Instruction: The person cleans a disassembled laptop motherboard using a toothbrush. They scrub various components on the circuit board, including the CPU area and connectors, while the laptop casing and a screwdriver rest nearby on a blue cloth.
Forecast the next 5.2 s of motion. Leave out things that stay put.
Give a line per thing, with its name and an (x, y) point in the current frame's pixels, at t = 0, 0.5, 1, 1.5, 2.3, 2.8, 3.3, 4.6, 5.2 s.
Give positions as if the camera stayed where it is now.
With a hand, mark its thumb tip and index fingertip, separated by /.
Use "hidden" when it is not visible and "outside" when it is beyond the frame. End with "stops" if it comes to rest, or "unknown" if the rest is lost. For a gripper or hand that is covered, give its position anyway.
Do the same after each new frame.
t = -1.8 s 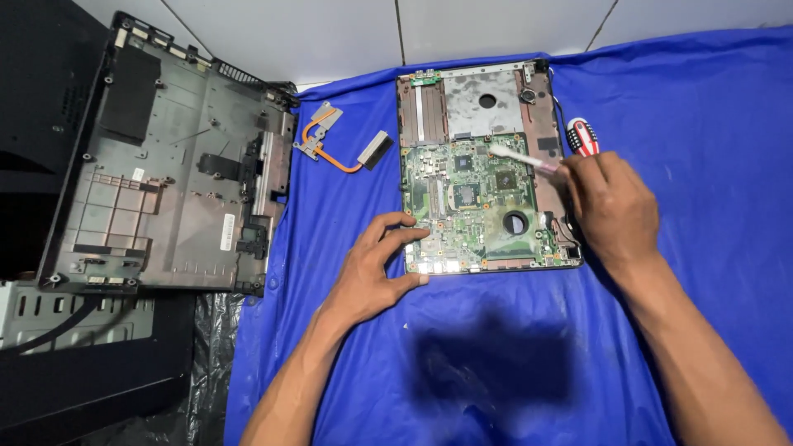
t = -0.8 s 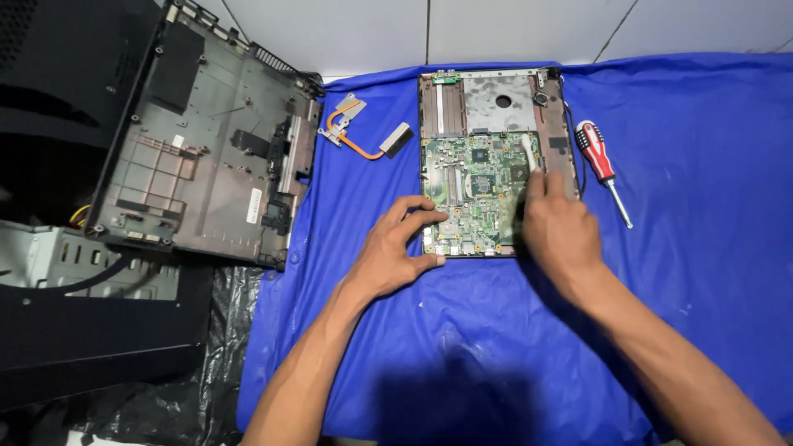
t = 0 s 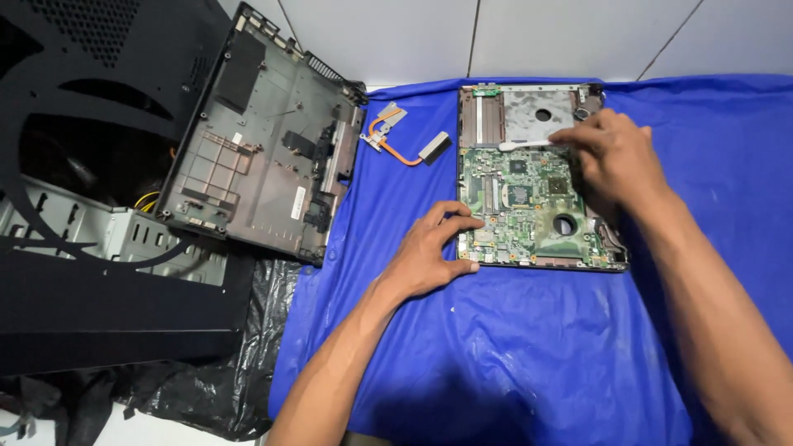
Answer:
white and pink toothbrush: (545, 142) (520, 156) (541, 183) (556, 198) (578, 208) (559, 222) (549, 231) (578, 203) (592, 197)
right hand: (583, 153)/(554, 137) (552, 168)/(529, 152) (579, 189)/(553, 177) (570, 195)/(580, 197) (609, 186)/(622, 201) (584, 201)/(600, 215) (568, 212)/(587, 224) (599, 188)/(615, 197) (619, 181)/(628, 188)

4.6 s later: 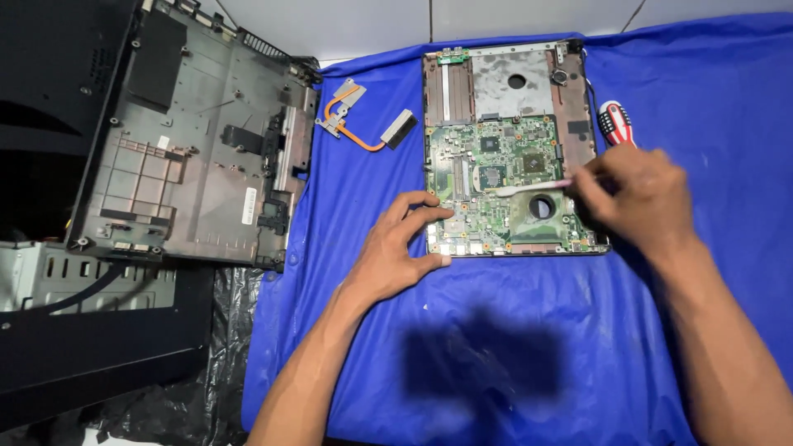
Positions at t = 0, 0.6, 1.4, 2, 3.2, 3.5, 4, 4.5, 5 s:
white and pink toothbrush: (554, 185) (569, 176) (571, 168) (564, 150) (600, 136) (606, 135) (605, 142) (584, 144) (576, 163)
right hand: (576, 167)/(593, 177) (598, 158)/(607, 165) (592, 158)/(610, 163) (582, 152)/(605, 157) (622, 139)/(637, 143) (635, 134)/(649, 143) (623, 130)/(647, 139) (603, 140)/(626, 153) (598, 161)/(619, 167)

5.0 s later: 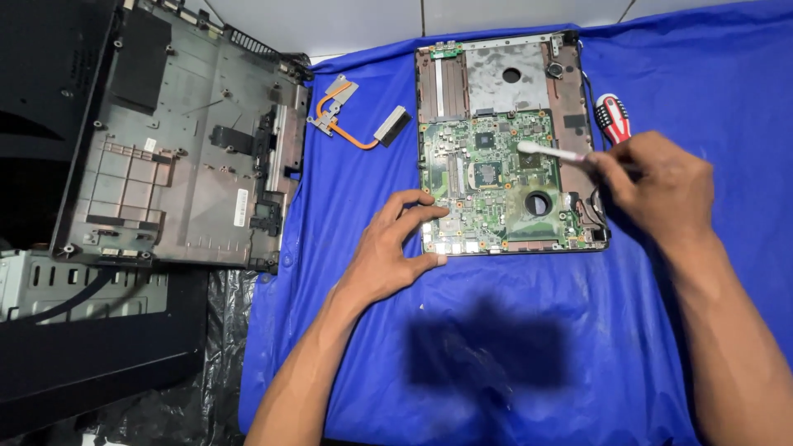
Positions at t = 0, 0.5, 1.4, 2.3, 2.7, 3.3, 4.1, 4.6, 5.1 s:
white and pink toothbrush: (572, 156) (573, 146) (572, 143) (497, 168) (494, 150) (473, 148) (498, 112) (489, 136) (467, 144)
right hand: (595, 154)/(617, 159) (592, 145)/(614, 150) (588, 144)/(611, 149) (498, 212)/(497, 176) (499, 195)/(497, 151) (504, 183)/(479, 152) (539, 111)/(510, 102) (534, 152)/(499, 137) (506, 149)/(488, 149)

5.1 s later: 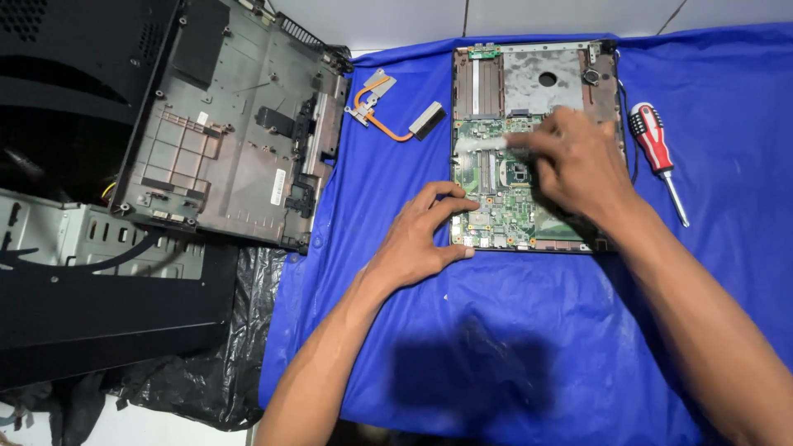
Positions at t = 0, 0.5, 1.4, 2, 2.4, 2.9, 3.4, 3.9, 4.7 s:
white and pink toothbrush: (503, 142) (554, 181) (531, 198) (498, 228) (530, 219) (547, 216) (563, 211) (557, 218) (558, 199)
left hand: (473, 256)/(477, 208) (473, 253)/(478, 205) (469, 252)/(456, 188) (471, 256)/(471, 199) (469, 255)/(474, 204) stops
right hand: (542, 149)/(523, 149) (578, 178)/(572, 175) (550, 197)/(551, 198) (516, 224)/(517, 227) (547, 199)/(564, 212) (555, 190)/(582, 208) (575, 184)/(598, 198) (563, 195)/(582, 206) (564, 185)/(590, 196)

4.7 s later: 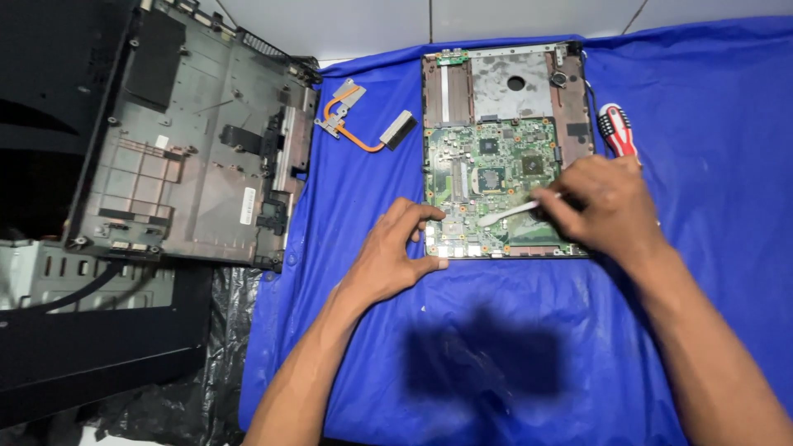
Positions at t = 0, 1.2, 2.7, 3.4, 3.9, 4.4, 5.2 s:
white and pink toothbrush: (528, 206) (567, 167) (542, 171) (563, 186) (567, 182) (571, 183) (562, 189)
right hand: (533, 191)/(559, 201) (582, 153)/(604, 165) (545, 213)/(546, 181) (554, 234)/(563, 200) (567, 225)/(570, 192) (578, 222)/(575, 189) (607, 231)/(574, 195)

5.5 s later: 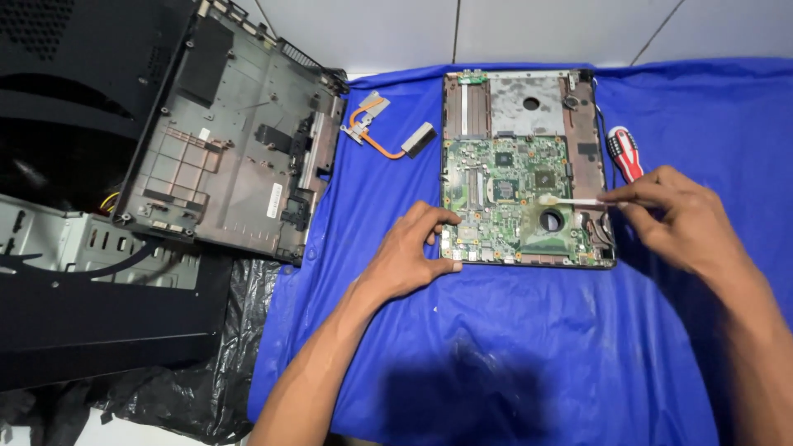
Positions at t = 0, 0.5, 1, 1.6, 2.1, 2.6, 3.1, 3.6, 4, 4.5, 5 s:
white and pink toothbrush: (592, 202) (554, 207) (564, 204) (534, 229) (513, 227) (487, 221) (504, 194) (475, 178) (466, 179) (473, 184) (488, 184)
left hand: (460, 269)/(458, 226) (459, 270)/(459, 225) (461, 268)/(461, 225) (459, 270)/(460, 220) (459, 270)/(460, 218) (455, 271)/(452, 207) (459, 270)/(442, 204) (456, 270)/(443, 220) (450, 267)/(442, 219) (433, 266)/(439, 226) (452, 271)/(444, 222)
right hand: (624, 207)/(602, 195) (581, 188)/(574, 196) (599, 185)/(588, 189) (559, 208)/(552, 209) (531, 214)/(529, 207) (504, 209)/(505, 203) (523, 190)/(525, 182) (507, 192)/(492, 186) (477, 208)/(473, 190) (459, 206)/(462, 213) (514, 228)/(495, 207)

